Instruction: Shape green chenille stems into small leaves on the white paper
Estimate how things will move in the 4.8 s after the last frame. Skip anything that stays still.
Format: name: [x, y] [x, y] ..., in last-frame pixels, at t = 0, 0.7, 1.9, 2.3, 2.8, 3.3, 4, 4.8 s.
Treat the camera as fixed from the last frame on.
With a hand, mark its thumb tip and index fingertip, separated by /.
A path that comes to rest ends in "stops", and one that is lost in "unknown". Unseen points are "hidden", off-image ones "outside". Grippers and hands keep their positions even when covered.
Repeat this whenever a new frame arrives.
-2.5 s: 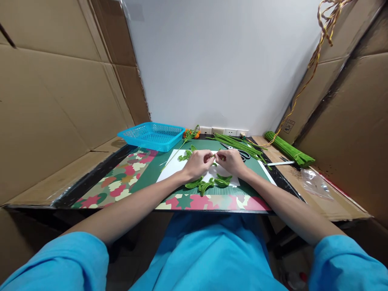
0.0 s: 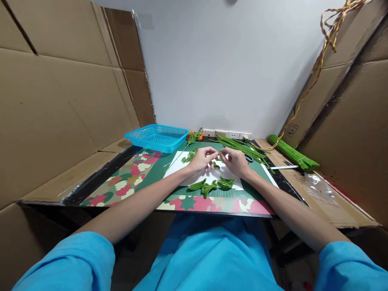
left hand: [222, 153]/[219, 155] [221, 154]/[215, 158] [223, 153]/[220, 157] [221, 153]/[219, 156] [220, 152]/[216, 157] [217, 156]/[218, 157] [215, 157]/[215, 159] [205, 156]/[207, 157]
right hand: [220, 155]/[220, 156] [220, 156]/[220, 159] [222, 151]/[217, 149] [221, 152]/[218, 153] [220, 156]/[219, 160] [219, 158]/[220, 162] [220, 158]/[222, 162] [255, 141]/[254, 141]

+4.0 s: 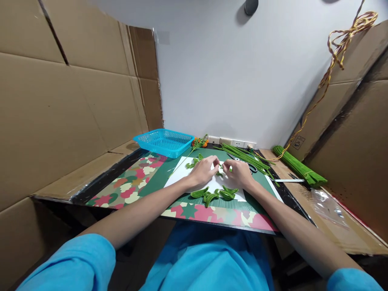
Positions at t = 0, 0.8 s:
left hand: [219, 165]/[219, 167] [209, 163]/[211, 164]
right hand: [224, 166]/[225, 170] [260, 151]/[259, 151]

